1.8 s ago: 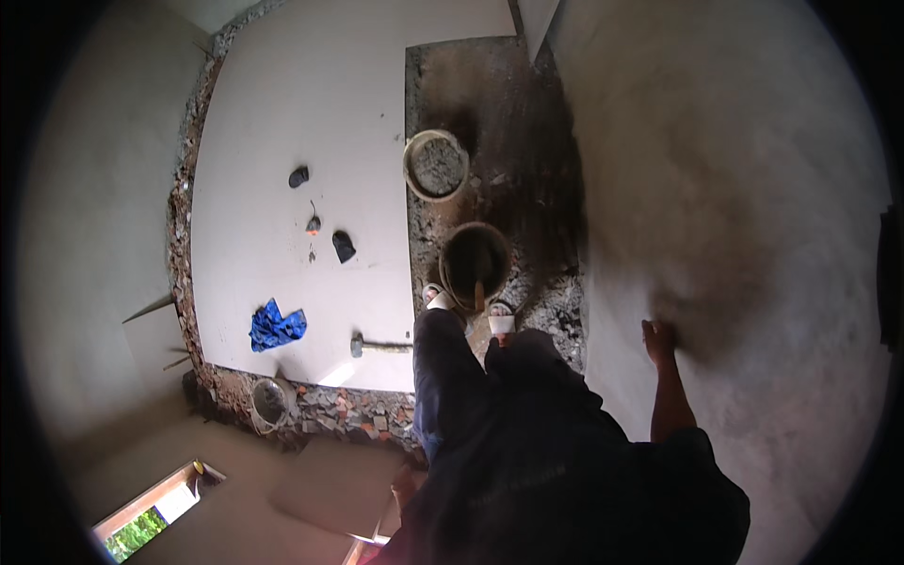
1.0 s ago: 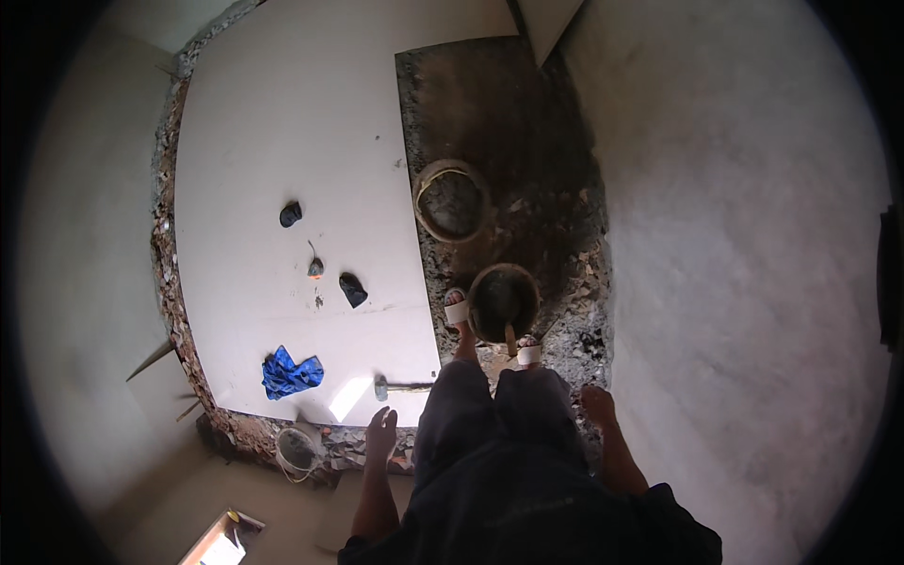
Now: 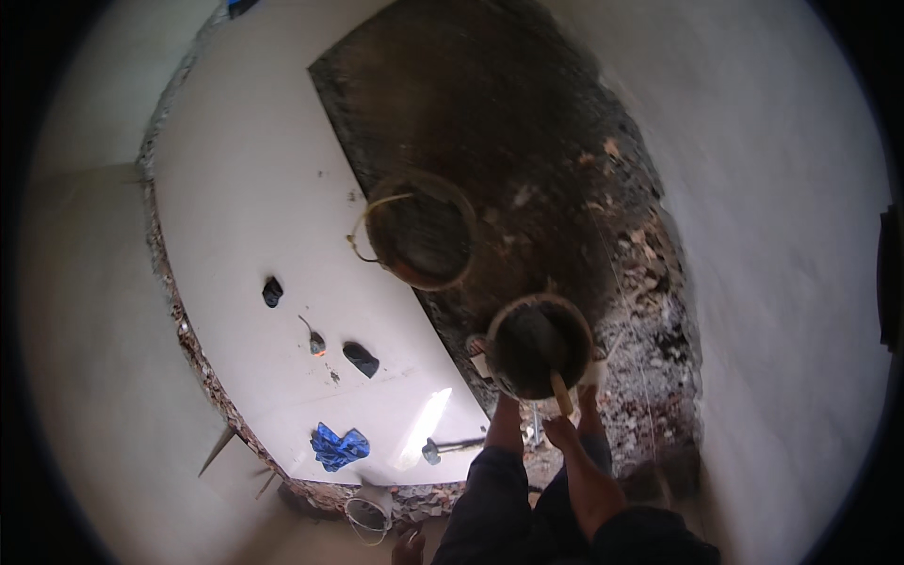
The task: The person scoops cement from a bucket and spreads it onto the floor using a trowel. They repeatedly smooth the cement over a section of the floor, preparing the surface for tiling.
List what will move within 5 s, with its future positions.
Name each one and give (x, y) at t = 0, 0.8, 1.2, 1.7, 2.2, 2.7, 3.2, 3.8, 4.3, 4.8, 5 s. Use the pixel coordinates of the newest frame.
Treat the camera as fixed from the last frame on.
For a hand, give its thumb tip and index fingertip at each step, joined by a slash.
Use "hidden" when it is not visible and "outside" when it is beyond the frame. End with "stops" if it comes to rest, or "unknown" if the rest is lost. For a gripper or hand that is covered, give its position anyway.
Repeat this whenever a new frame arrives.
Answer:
thin metal rod: hidden (705, 557) (705, 557) (705, 557) (683, 562) outside (660, 540) (648, 552) outside outside outside
left hand: (420, 536)/(414, 528) (389, 528)/(381, 518) (457, 555)/(445, 541) (550, 507)/(537, 488) (568, 515)/(558, 497) (556, 514)/(538, 498) outside outside outside outside outside
right hand: (539, 424)/(550, 426) (619, 531)/(620, 533) (661, 538)/(662, 538) (648, 541)/(650, 540) (669, 504)/(668, 507) outside (667, 547)/(669, 544) (674, 550)/(680, 543) outside outside outside

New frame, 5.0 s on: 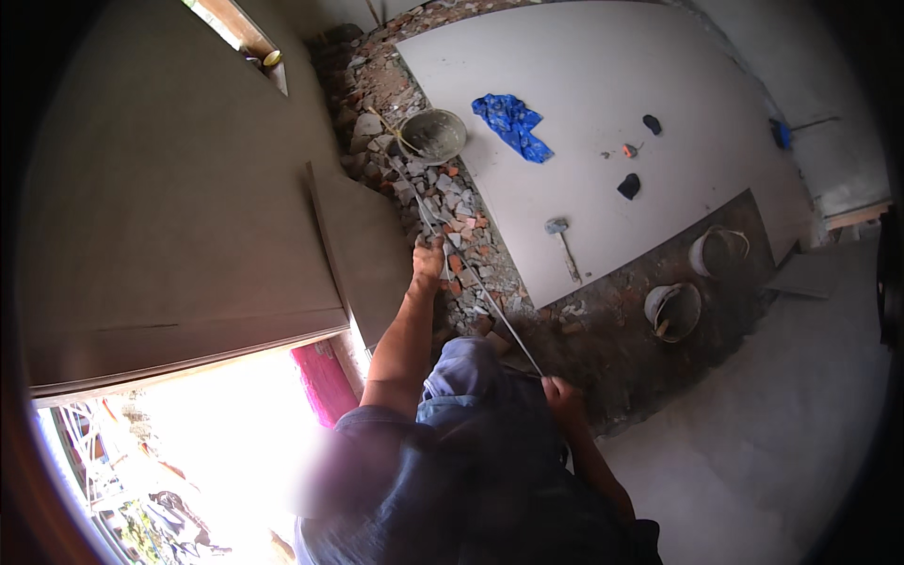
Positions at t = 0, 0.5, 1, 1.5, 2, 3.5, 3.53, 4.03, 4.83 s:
left hand: (441, 240)/(430, 240) (406, 373)/(401, 368) (411, 318)/(407, 311) (386, 278)/(384, 268) (484, 334)/(475, 322) outside outside (553, 401)/(556, 384) (518, 401)/(533, 383)
right hand: (545, 382)/(545, 384) (546, 373)/(549, 365) (613, 408)/(613, 401) (682, 283)/(667, 272) (510, 509)/(505, 512) (521, 508)/(513, 511) (527, 509)/(518, 509) (523, 484)/(518, 489) (470, 464)/(467, 470)

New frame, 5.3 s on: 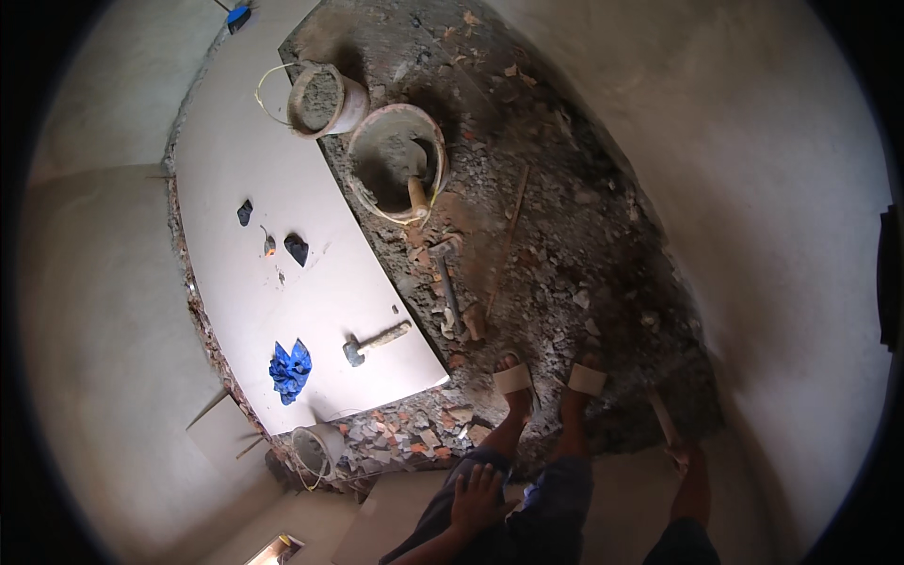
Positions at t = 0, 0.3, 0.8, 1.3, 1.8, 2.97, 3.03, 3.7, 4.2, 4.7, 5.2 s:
left hand: (518, 502)/(498, 474) (518, 503)/(499, 476) (524, 503)/(506, 474) (427, 479)/(414, 466) (416, 475)/(413, 470) outside outside (457, 554)/(471, 549) (342, 492)/(353, 489) (318, 468)/(326, 466) (285, 469)/(305, 470)
right hand: (666, 452)/(680, 443) (668, 448)/(683, 440) (674, 445)/(688, 437) (646, 553)/(657, 548) (746, 249)/(753, 247) (647, 298)/(673, 289) (650, 290)/(677, 279) (539, 219)/(568, 210) (563, 356)/(578, 330) outside (645, 537)/(660, 531)

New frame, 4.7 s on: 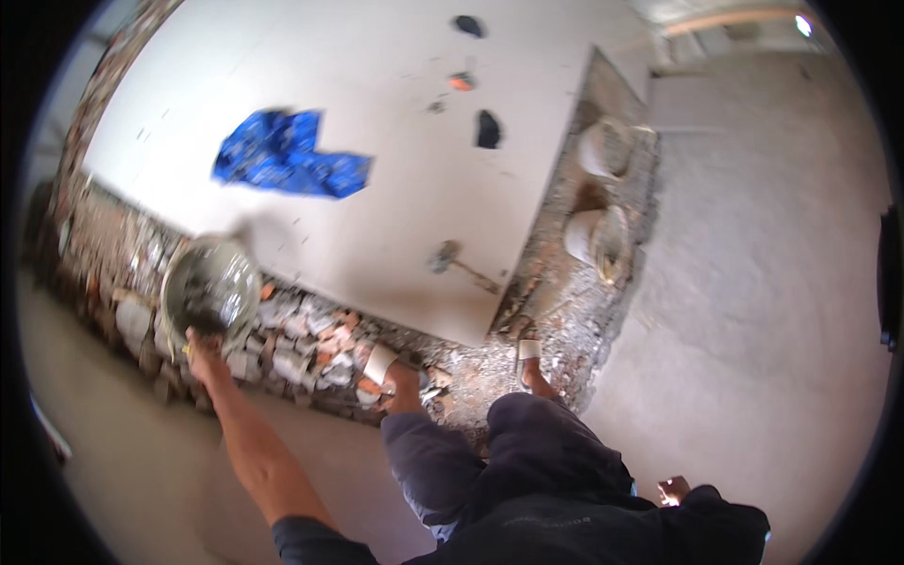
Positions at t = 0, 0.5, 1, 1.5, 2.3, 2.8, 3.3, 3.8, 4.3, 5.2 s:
grey bucket of watery slurry: (212, 290) (355, 338) (575, 320) (594, 325) stops
left hand: (191, 328)/(203, 333) (313, 342)/(324, 359) (571, 331)/(563, 350) (598, 332)/(584, 328) (584, 218)/(559, 216) (612, 170)/(589, 174) (625, 144)/(620, 148) (672, 235)/(672, 236) (653, 264)/(650, 267) (629, 146)/(628, 150)
right hand: (656, 488)/(660, 493) (604, 482)/(606, 481) (585, 516)/(584, 519) (589, 495)/(586, 500) (658, 386)/(657, 389) (699, 331)/(691, 339) (698, 245)/(695, 252) (709, 172)/(706, 179) (706, 154)/(702, 160) (609, 121)/(601, 124)

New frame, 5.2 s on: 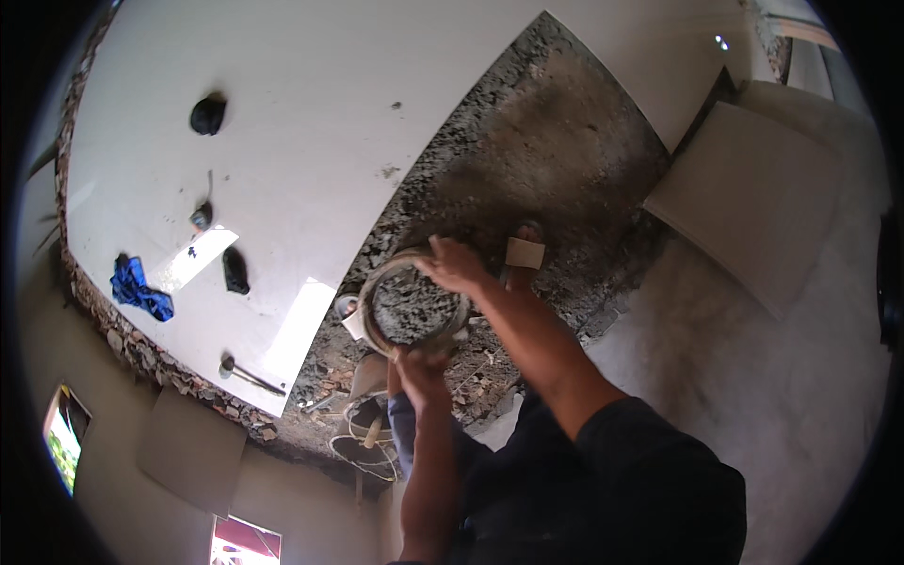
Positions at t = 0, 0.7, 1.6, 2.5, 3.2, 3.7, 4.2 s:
small pale cement bucket: (414, 304) (597, 197) (606, 131) (649, 198) (634, 49) (603, 14) outside
left hand: (393, 354)/(415, 346) (642, 279)/(626, 288) (554, 150)/(550, 169) (600, 191)/(589, 187) (593, 92)/(606, 84) (409, 235)/(395, 207) (407, 385)/(396, 391)
right hand: (419, 265)/(435, 248) (653, 209)/(652, 205) (684, 143)/(683, 135) (696, 230)/(692, 219) (662, 71)/(649, 66) unknown

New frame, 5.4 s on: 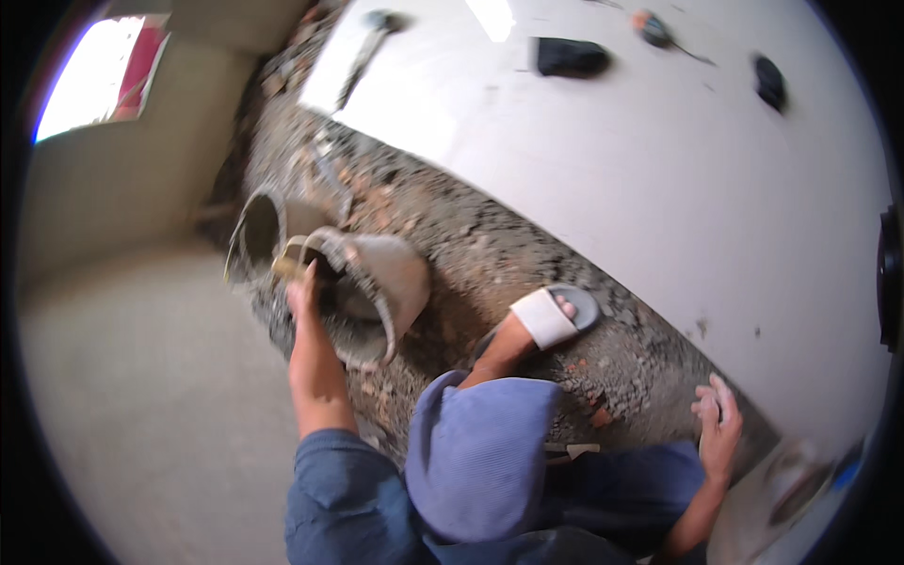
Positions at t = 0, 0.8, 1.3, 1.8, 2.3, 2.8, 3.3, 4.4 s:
wooden-handled trowel: (308, 274) (697, 452) (661, 545) (648, 525) (706, 498) (651, 529) (687, 533) (677, 500)
left hand: (313, 262)/(301, 287) (670, 463)/(690, 470) (713, 410)/(737, 399) (703, 329)/(719, 315) (672, 293)/(686, 277) (693, 306)/(702, 293) (694, 297)/(704, 287) (678, 294)/(690, 281)
right hand: (708, 399)/(712, 377) (660, 501)/(698, 483) (633, 522)/(634, 527) (606, 519)/(614, 519) (703, 491)/(686, 489) (623, 524)/(622, 531) (663, 536)/(659, 538) (640, 508)/(641, 516)

